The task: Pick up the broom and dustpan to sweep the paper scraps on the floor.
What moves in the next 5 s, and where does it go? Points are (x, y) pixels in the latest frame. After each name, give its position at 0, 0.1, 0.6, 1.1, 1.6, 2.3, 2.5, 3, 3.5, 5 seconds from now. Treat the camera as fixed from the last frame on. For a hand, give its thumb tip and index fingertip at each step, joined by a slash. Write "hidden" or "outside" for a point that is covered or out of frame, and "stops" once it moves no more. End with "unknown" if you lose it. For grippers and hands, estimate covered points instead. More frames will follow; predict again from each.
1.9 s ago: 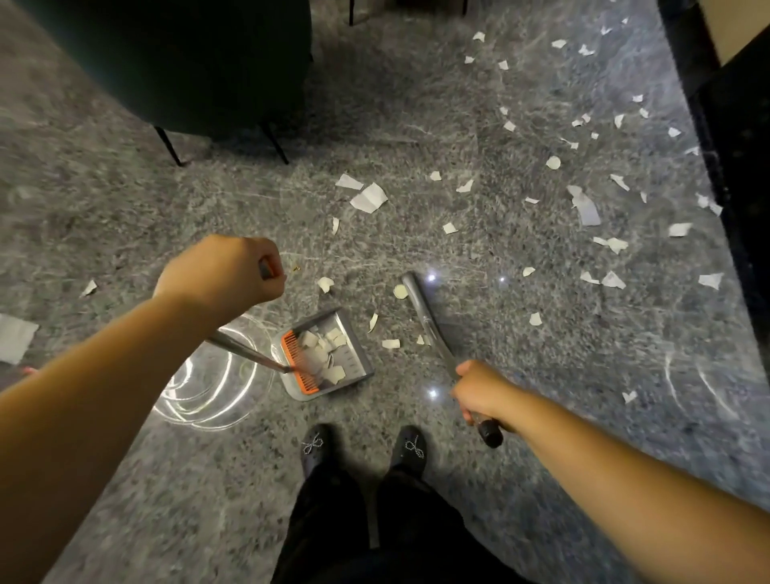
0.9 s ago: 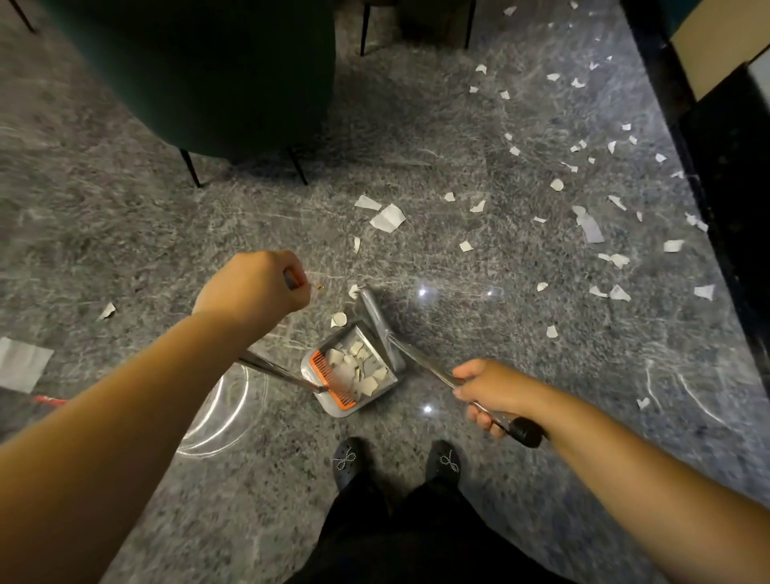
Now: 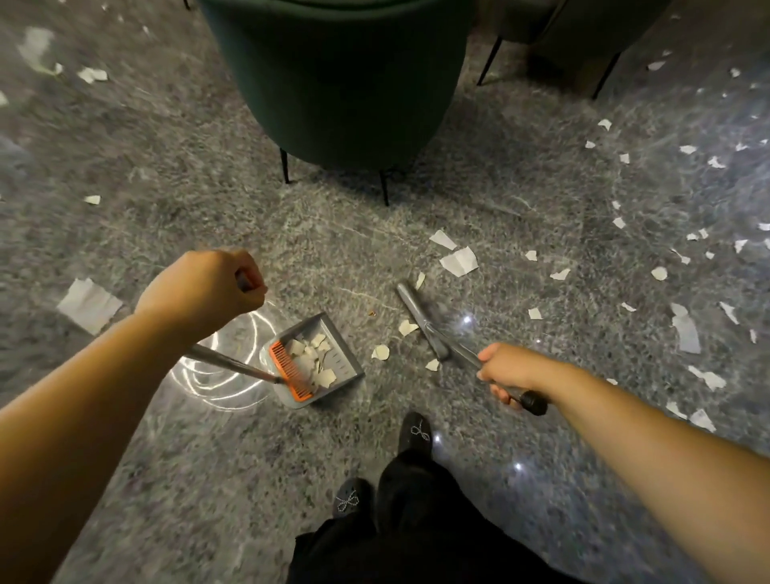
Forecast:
grey broom with metal handle: (440, 338) (427, 332) (343, 355) (347, 365) (389, 344) (344, 357) (351, 342) (434, 290) (502, 227) (330, 361)
grey dustpan with orange comb: (313, 361) (310, 355) (293, 358) (258, 400) (269, 402) (325, 383) (307, 380) (298, 351) (356, 279) (292, 351)
large folded white paper scrap: (458, 261) (458, 261) (458, 261) (458, 261) (458, 261) (458, 261) (458, 261) (458, 261) (459, 261) (333, 352)
left hand: (261, 291)/(257, 287) (260, 286)/(255, 283) (258, 294)/(255, 293) (200, 337)/(199, 335) (212, 335)/(213, 333) (271, 305)/(268, 305) (255, 300)/(250, 300) (250, 278)/(247, 278) (315, 224)/(311, 223) (281, 268)/(281, 269)
right hand: (485, 376)/(475, 363) (474, 371)/(466, 366) (397, 396)/(388, 376) (408, 422)/(404, 398) (438, 406)/(440, 380) (398, 419)/(398, 392) (406, 407)/(406, 382) (478, 353)/(481, 332) (541, 262)/(539, 250) (366, 425)/(365, 403)

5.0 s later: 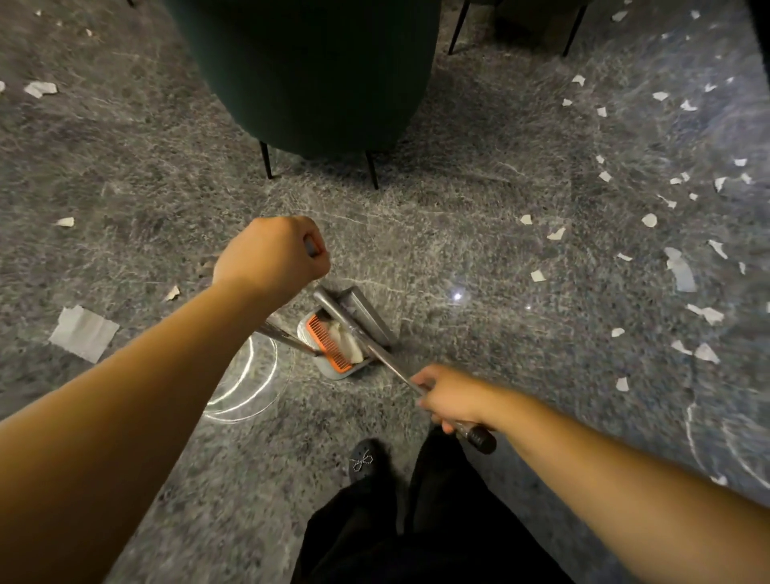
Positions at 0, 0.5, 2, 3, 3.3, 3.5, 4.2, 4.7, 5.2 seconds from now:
grey broom with metal handle: (369, 343) (427, 334) (669, 191) (624, 224) (699, 231) (755, 264) outside outside outside
grey dustpan with orange comb: (342, 335) (370, 345) (663, 165) (621, 174) (681, 168) (745, 180) outside outside outside
left hand: (318, 252)/(318, 252) (332, 277)/(331, 276) (652, 105)/(650, 103) (651, 102)/(645, 102) (697, 110)/(699, 102) (753, 132)/(763, 122) outside outside outside
right hand: (419, 400)/(411, 380) (497, 409)/(486, 384) (706, 233)/(685, 229) (657, 300)/(642, 289) (724, 309)/(711, 295) outside/(760, 326) outside outside outside

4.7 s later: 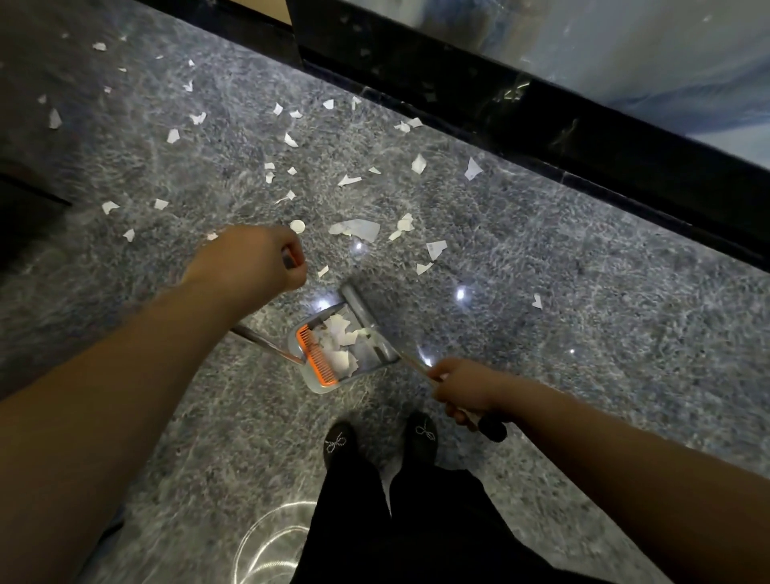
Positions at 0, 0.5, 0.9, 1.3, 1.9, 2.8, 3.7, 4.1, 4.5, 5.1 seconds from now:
grey broom with metal handle: (385, 340) (370, 329) (491, 290) (611, 278) (548, 238) (439, 126) (497, 47) (409, 58) (385, 11) outside
grey dustpan with orange comb: (337, 347) (305, 342) (382, 297) (449, 261) (451, 233) (357, 155) (412, 53) (386, 25) outside outside
left hand: (305, 271)/(297, 268) (270, 271)/(257, 270) (355, 229)/(345, 227) (419, 183)/(413, 178) (406, 184)/(404, 177) (303, 111)/(293, 98) (343, 31)/(342, 10) (314, 4)/outside outside outside
right hand: (444, 394)/(429, 390) (430, 404)/(417, 384) (527, 367)/(520, 349) (634, 341)/(631, 333) (568, 291)/(565, 289) (479, 169)/(476, 162) (525, 83)/(526, 71) (463, 67)/(455, 73) (438, 29)/(431, 32) outside

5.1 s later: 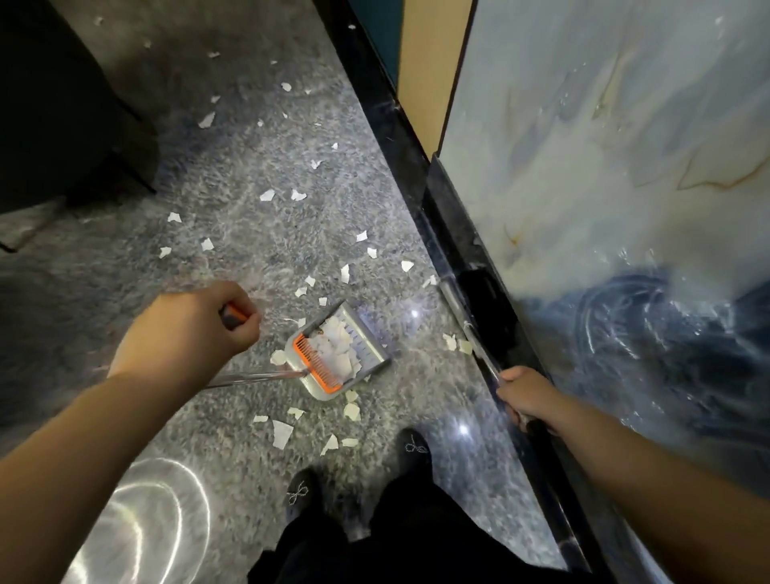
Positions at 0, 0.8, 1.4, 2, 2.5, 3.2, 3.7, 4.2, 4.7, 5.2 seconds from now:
grey broom with metal handle: (470, 337) (360, 365) (408, 251) (364, 243) (319, 376) (330, 461) (330, 580) outside outside outside
grey dustpan with orange comb: (336, 352) (257, 430) (284, 346) (282, 308) (242, 506) outside outside outside outside outside
long white paper scrap: hidden hidden hidden hidden (282, 409) outside outside hidden hidden hidden
left hand: (262, 321)/(254, 321) (181, 415)/(164, 422) (193, 343)/(184, 347) (179, 344)/(172, 352) outside outside outside outside outside outside
right hand: (507, 402)/(500, 396) (426, 414)/(418, 393) (451, 285)/(444, 278) (409, 262)/(404, 258) (386, 367)/(374, 378) (393, 437)/(384, 443) (402, 537)/(379, 535) (389, 565)/(366, 556) (309, 544)/(289, 542) (234, 534)/(221, 536)

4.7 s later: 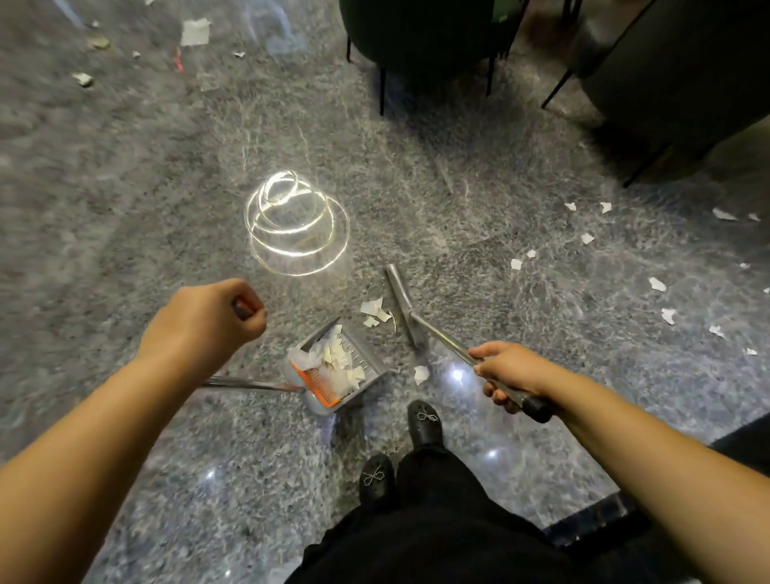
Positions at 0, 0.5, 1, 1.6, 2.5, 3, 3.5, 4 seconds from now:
grey broom with metal handle: (422, 323) (413, 283) (356, 307) (309, 362) (469, 371) (416, 406) (460, 370) (583, 266)
grey dustpan with orange comb: (333, 367) (292, 343) (285, 333) (251, 374) (368, 401) (378, 403) (414, 365) (530, 248)
left hand: (263, 315)/(254, 315) (237, 291)/(225, 291) (245, 280)/(238, 280) (195, 346)/(185, 346) (356, 346)/(355, 346) (369, 342)/(365, 344) (384, 314)/(378, 316) (487, 195)/(482, 195)
right hand: (481, 369)/(469, 351) (463, 307)/(449, 297) (414, 329)/(397, 325) (378, 393)/(365, 380) (508, 438)/(504, 427) (459, 474)/(454, 458) (515, 451)/(510, 435) (630, 343)/(628, 332)

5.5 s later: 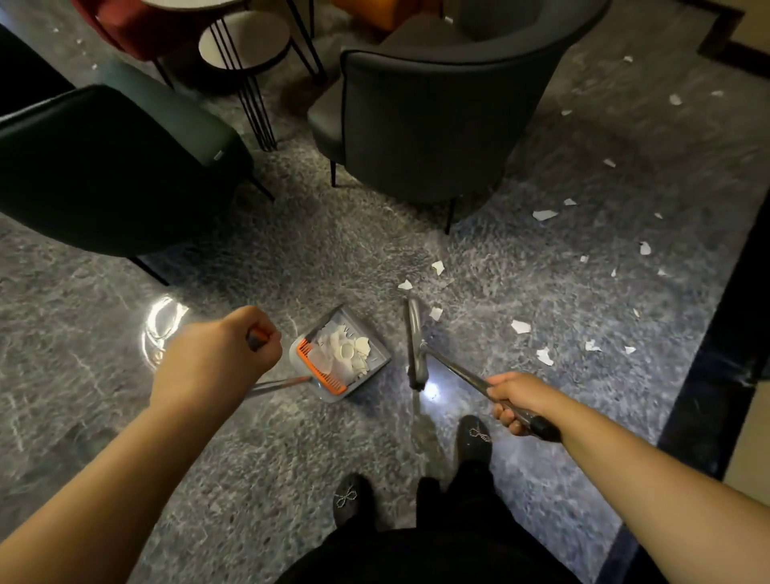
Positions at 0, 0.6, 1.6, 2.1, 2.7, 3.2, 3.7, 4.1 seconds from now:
grey broom with metal handle: (433, 355) (596, 299) (421, 240) (482, 230) (646, 241) (739, 235) (707, 227) (686, 252)
grey dustpan with orange comb: (339, 353) (498, 270) (365, 201) (432, 171) (618, 156) (713, 143) (704, 132) (703, 149)
left hand: (275, 336)/(269, 338) (431, 258)/(431, 261) (310, 194)/(304, 196) (381, 157)/(376, 156) (570, 133)/(570, 130) (668, 111)/(668, 109) (677, 97)/(678, 93) (692, 104)/(690, 99)
right hand: (490, 395)/(484, 382) (643, 343)/(638, 335) (469, 258)/(464, 257) (527, 261)/(519, 255) (699, 285)/(690, 277) outside (734, 274)/(726, 268) (704, 304)/(696, 293)

